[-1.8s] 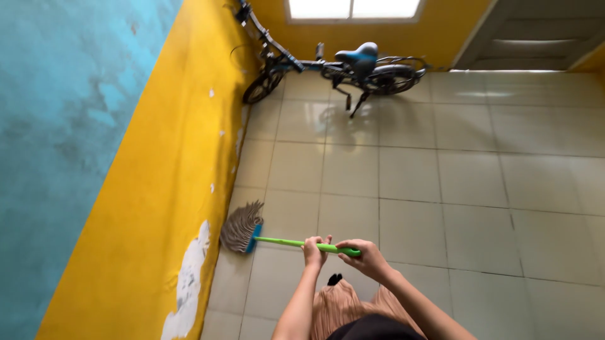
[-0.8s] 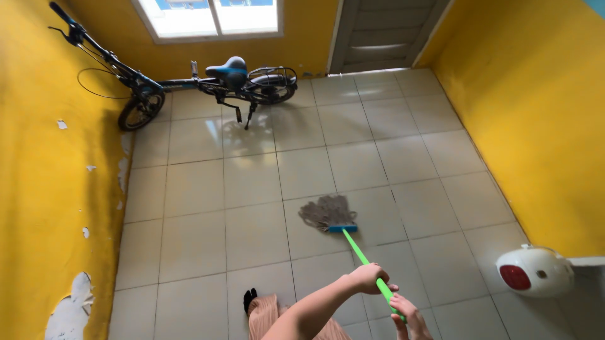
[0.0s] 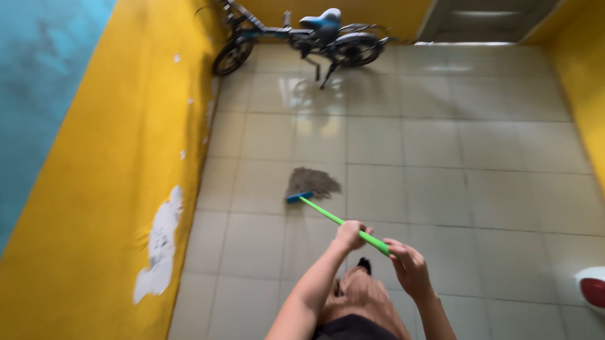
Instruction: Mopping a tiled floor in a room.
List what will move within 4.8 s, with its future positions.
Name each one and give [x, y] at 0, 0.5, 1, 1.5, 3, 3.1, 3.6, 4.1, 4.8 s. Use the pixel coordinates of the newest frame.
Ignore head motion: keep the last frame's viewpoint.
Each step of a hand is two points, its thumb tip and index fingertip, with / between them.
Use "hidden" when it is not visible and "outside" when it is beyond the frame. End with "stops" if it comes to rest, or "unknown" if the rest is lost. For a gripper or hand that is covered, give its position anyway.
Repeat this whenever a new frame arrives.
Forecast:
string mop with green handle: [327, 213] [225, 252] [276, 258] [458, 300] outside outside outside outside outside
left hand: [373, 231]/[365, 235] [276, 253]/[268, 258] [326, 267]/[316, 269] outside/[477, 334] outside outside outside outside outside
right hand: [390, 252]/[392, 247] [283, 276]/[286, 269] [338, 317]/[346, 316] outside outside outside outside outside outside

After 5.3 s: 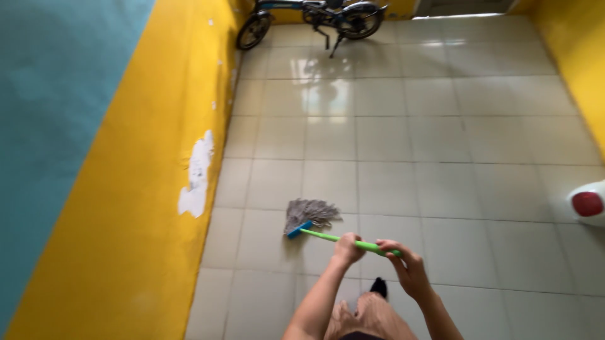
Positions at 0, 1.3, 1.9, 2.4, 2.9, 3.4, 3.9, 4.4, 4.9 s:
string mop with green handle: [328, 237] outside outside outside outside outside outside outside outside
left hand: [366, 243]/[361, 245] [399, 335]/[389, 339] outside outside outside outside outside outside outside
right hand: [388, 250]/[382, 244] outside outside outside outside outside outside outside outside

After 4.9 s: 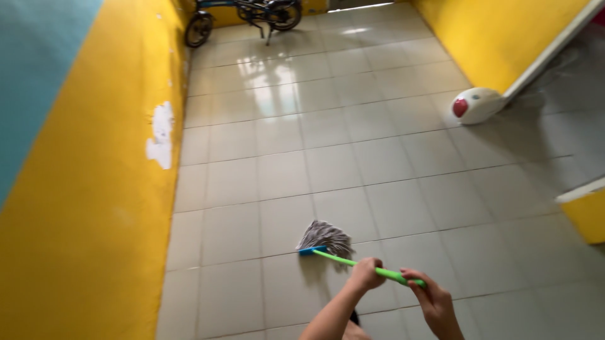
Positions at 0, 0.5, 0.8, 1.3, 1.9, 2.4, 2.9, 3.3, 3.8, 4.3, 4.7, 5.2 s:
string mop with green handle: [342, 261] [215, 306] outside outside outside outside outside outside outside outside outside [343, 249]
left hand: [387, 271]/[381, 272] [266, 295]/[263, 299] [235, 339]/[230, 338] [293, 326]/[283, 331] outside outside outside outside outside outside outside [366, 299]/[363, 294]
right hand: [412, 280]/[407, 272] [271, 316]/[264, 312] outside outside outside outside outside outside outside outside outside [366, 318]/[366, 311]

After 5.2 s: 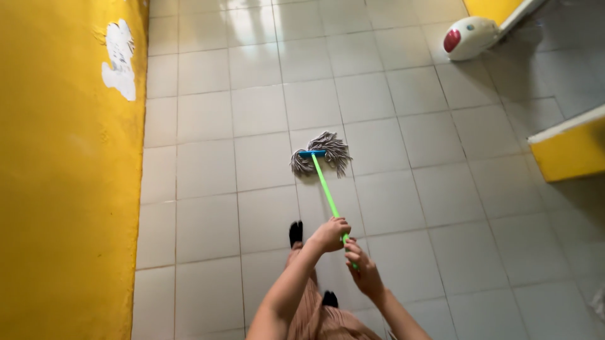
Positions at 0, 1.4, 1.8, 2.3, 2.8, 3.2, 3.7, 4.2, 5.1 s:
string mop with green handle: [327, 193] [317, 22] outside outside outside outside outside outside outside
left hand: [347, 242]/[345, 237] [334, 62]/[333, 58] [330, 27]/[329, 25] outside outside outside outside outside outside
right hand: [347, 260]/[348, 253] [331, 45]/[331, 41] [327, 9]/[326, 5] outside outside outside outside outside outside

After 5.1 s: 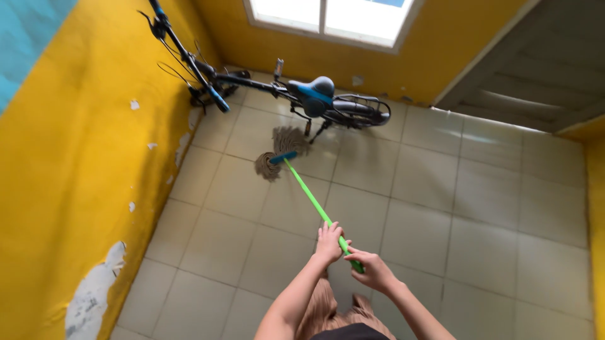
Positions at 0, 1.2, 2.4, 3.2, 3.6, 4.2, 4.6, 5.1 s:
string mop with green handle: [310, 195] [340, 235] [297, 202] [460, 291] [406, 279] [225, 249] [174, 245] [194, 256]
left hand: [349, 242]/[341, 236] [403, 285]/[401, 275] [333, 222]/[326, 222] [476, 336]/[464, 325] [431, 313]/[427, 305] [271, 260]/[265, 260] [224, 249]/[219, 251] [246, 267]/[233, 264]
right hand: [354, 270]/[346, 257] [416, 299]/[414, 283] [343, 252]/[343, 242] outside outside [241, 305]/[244, 298] [171, 303]/[172, 297] [208, 329]/[206, 324]

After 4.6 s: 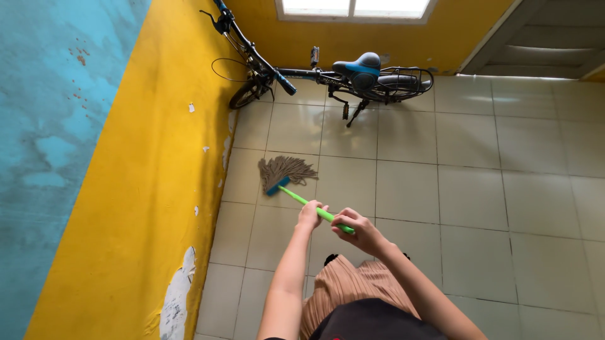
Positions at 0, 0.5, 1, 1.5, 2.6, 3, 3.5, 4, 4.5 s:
string mop with green handle: [299, 199] [319, 206] [434, 219] [580, 243] [346, 254] [283, 281] [316, 285] [464, 296] outside
left hand: [328, 207]/[322, 210] [353, 219]/[340, 219] [460, 228]/[446, 231] [599, 279]/[583, 273] [388, 255]/[375, 260] [326, 271]/[316, 275] [349, 272]/[347, 274] [504, 310]/[486, 308] outside
right hand: [334, 231]/[334, 226] [369, 250]/[367, 246] [522, 271]/[520, 266] outside [423, 291]/[416, 284] [353, 311]/[342, 305] [393, 328]/[387, 312] outside outside

